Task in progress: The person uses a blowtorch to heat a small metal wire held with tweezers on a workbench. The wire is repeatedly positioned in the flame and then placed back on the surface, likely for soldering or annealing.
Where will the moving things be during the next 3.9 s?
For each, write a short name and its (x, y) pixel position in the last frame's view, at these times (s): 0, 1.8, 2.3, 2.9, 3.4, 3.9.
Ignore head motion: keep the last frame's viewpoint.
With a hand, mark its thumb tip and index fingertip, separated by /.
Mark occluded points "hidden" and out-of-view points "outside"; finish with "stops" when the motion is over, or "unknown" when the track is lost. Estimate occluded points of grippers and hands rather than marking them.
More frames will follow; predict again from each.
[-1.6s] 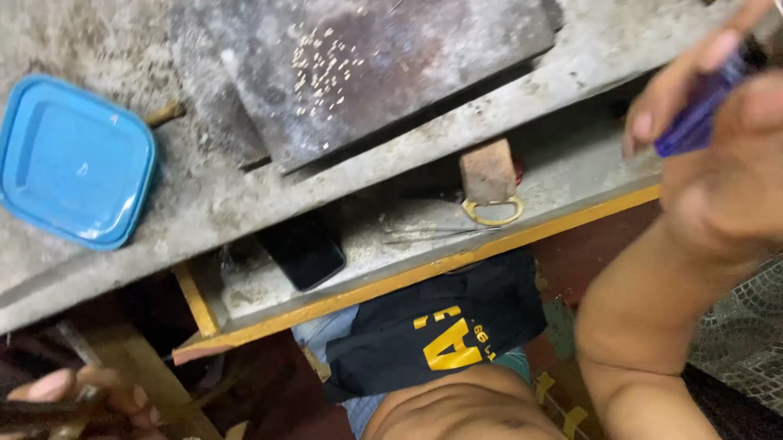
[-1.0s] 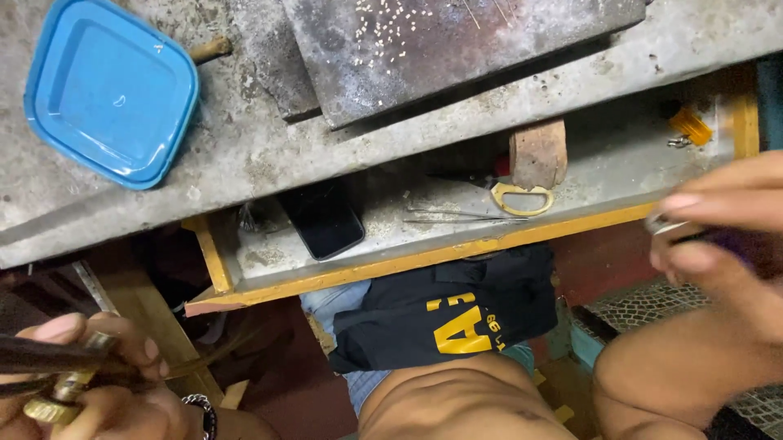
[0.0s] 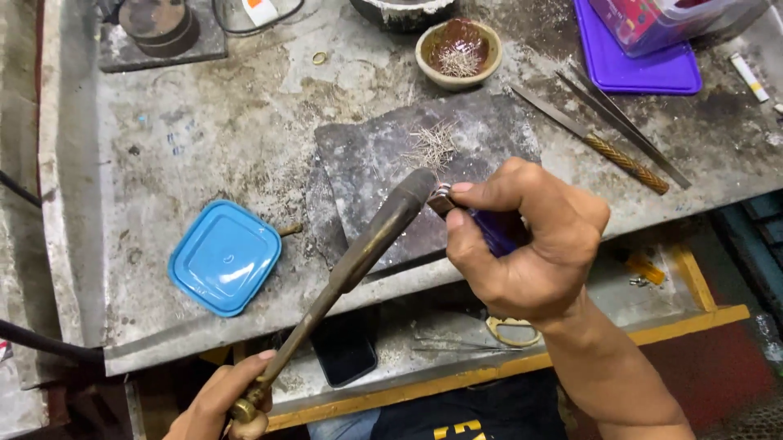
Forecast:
brass blowtorch: (349, 269) hidden (162, 218) (196, 230) (186, 233) hidden
purple lighter: (487, 225) (425, 364) (414, 361) stops
long steel tweezers: (459, 346) hidden (465, 337) (454, 332) (540, 347) (612, 233)
right hand: (457, 205)/(466, 197) (429, 365)/(421, 356) (486, 352)/(481, 329) (480, 346)/(479, 333) (588, 364)/(563, 386) (644, 253)/(631, 242)

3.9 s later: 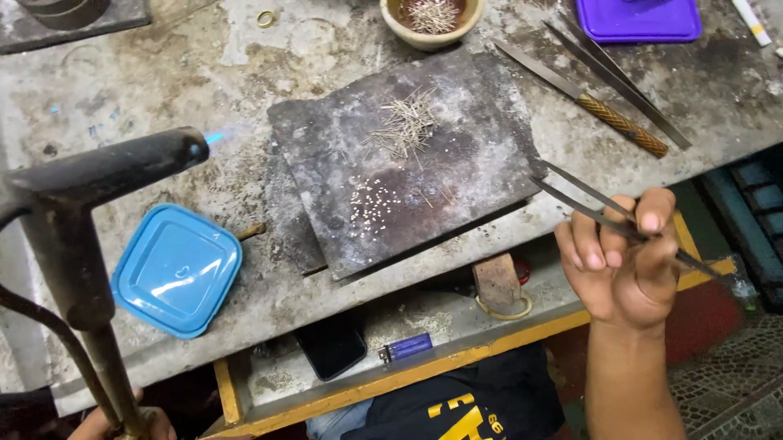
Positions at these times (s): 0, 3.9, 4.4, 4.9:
brass blowtorch: hidden (93, 266) (113, 271) (159, 277)
long steel tweezers: (624, 222) (584, 22) (567, 230) (525, 271)
small ceramic bowl of wire pieces: (432, 17) (452, 46) (446, 55) (446, 55)
right hand: (664, 248)/(647, 234) outside/(609, 8) (499, 209)/(530, 190) (476, 234)/(504, 235)

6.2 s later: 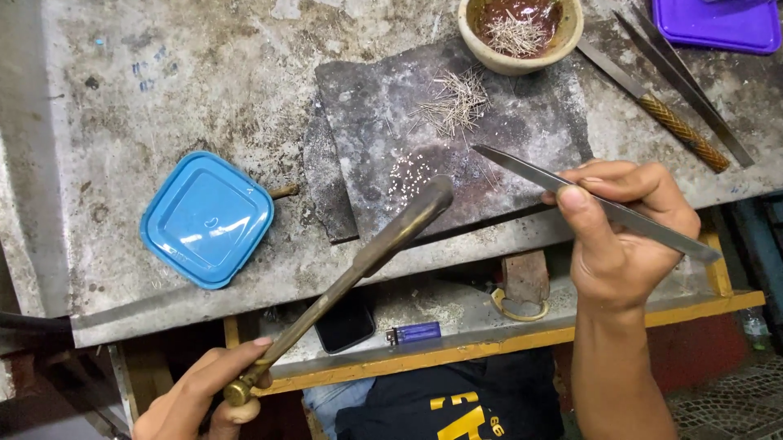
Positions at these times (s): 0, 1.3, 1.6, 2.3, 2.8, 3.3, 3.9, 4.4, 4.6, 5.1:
brass blowtorch: (361, 266) (380, 247) (379, 248) (379, 247) (378, 247) (330, 235) (303, 215) (307, 216) (319, 221) (352, 230)
long steel tweezers: (596, 203) (589, 205) (586, 206) (584, 208) (586, 208) (633, 84) (622, 175) (621, 94) (615, 70) (664, 166)
left hand: (241, 385)/(267, 341) (262, 343)/(293, 310) (268, 345)/(293, 310) (267, 343)/(295, 311) (274, 346)/(295, 310) (227, 357)/(263, 315) (214, 376)/(227, 322) (211, 356)/(233, 321) (221, 355)/(246, 321) (243, 346)/(271, 310)
right hand: (571, 185)/(592, 194) (562, 189)/(587, 192) (559, 190)/(583, 193) (555, 192)/(580, 196) (555, 192)/(582, 194) (661, 98)/(657, 95) (579, 173)/(629, 166) (566, 123)/(575, 98) (552, 128)/(562, 97) (652, 153)/(686, 154)

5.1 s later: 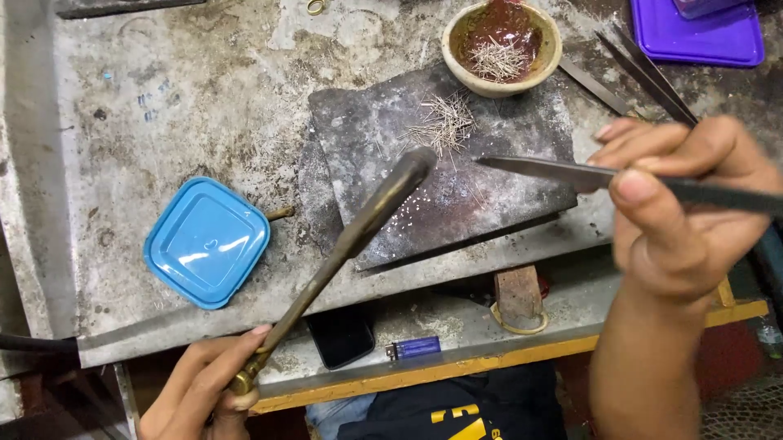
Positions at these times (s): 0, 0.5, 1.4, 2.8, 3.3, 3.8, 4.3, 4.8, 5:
brass blowtorch: (345, 248) (364, 254) (342, 254) (340, 249) (343, 250) (338, 257) (353, 267) (359, 271) (359, 270)
long steel tweezers: (636, 183) (619, 215) (594, 196) (587, 193) (589, 194) (591, 194) (582, 198) (573, 202) (573, 203)
left hand: (240, 363)/(267, 327) (255, 366)/(278, 328) (234, 384)/(257, 338) (205, 389)/(240, 335) (209, 388)/(240, 336) (209, 393)/(244, 339) (232, 384)/(264, 343) (239, 384)/(271, 344) (243, 387)/(271, 341)
right hand: (624, 171)/(656, 171) (596, 207)/(626, 204) (575, 181)/(596, 190) (572, 185)/(596, 192) (574, 185)/(598, 192) (575, 184)/(598, 193) (560, 183)/(583, 193) (545, 189)/(566, 196) (545, 189)/(569, 195)

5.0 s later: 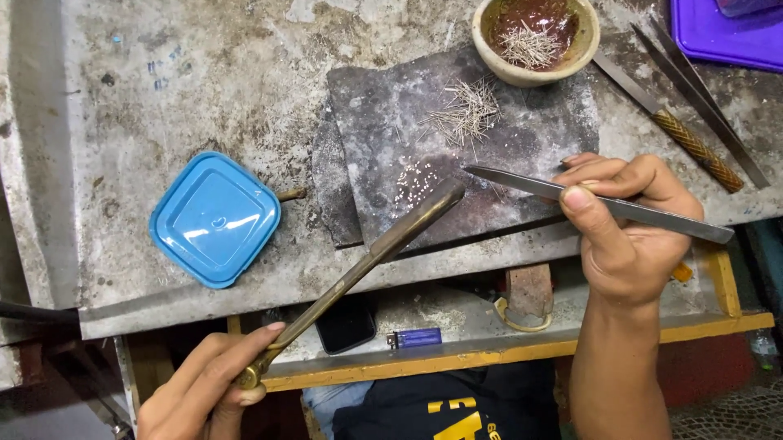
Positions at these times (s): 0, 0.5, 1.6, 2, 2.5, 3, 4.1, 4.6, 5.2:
brass blowtorch: (371, 259) (371, 257) (373, 256) (374, 258) (330, 240) (316, 231) (373, 248) (397, 251) (368, 261)
long steel tweezers: (599, 203) (598, 202) (595, 205) (597, 206) (709, 79) (707, 181) (682, 260) (667, 269) (612, 216)
left hand: (248, 372)/(278, 326) (243, 369)/(279, 328) (251, 364)/(284, 323) (244, 361)/(281, 329) (218, 380)/(247, 325) (231, 388)/(235, 319) (240, 364)/(277, 326) (259, 365)/(298, 318) (241, 377)/(276, 333)
right hand: (570, 186)/(595, 195) (569, 188)/(598, 196) (561, 191)/(589, 200) (567, 191)/(595, 199) (702, 46)/(736, 78) (636, 143)/(682, 162) (652, 236)/(696, 263) (645, 262)/(686, 263) (591, 200)/(622, 210)

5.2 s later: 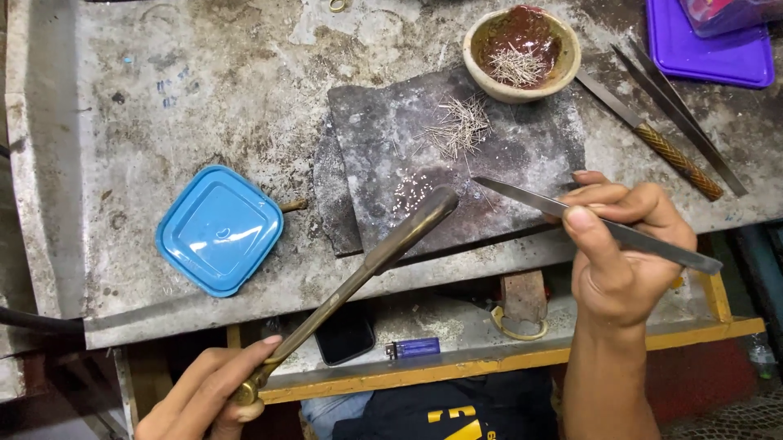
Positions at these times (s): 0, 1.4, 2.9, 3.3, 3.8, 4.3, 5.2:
brass blowtorch: (367, 269) (366, 258) (332, 252) (344, 259) (378, 268) (367, 272) (367, 267)
long steel tweezers: (597, 224) (578, 218) (620, 271) (592, 280) (611, 262) (577, 230) (566, 229)
left hand: (245, 381)/(279, 339) (245, 372)/(278, 323) (228, 382)/(258, 333) (240, 383)/(267, 340) (268, 374)/(290, 330) (246, 382)/(277, 341) (251, 372)/(280, 332)
right hand: (577, 208)/(606, 218) (552, 197)/(576, 211) (561, 228)/(603, 248) (537, 239)/(573, 267) (592, 251)/(622, 257) (554, 213)/(580, 225) (539, 213)/(572, 227)

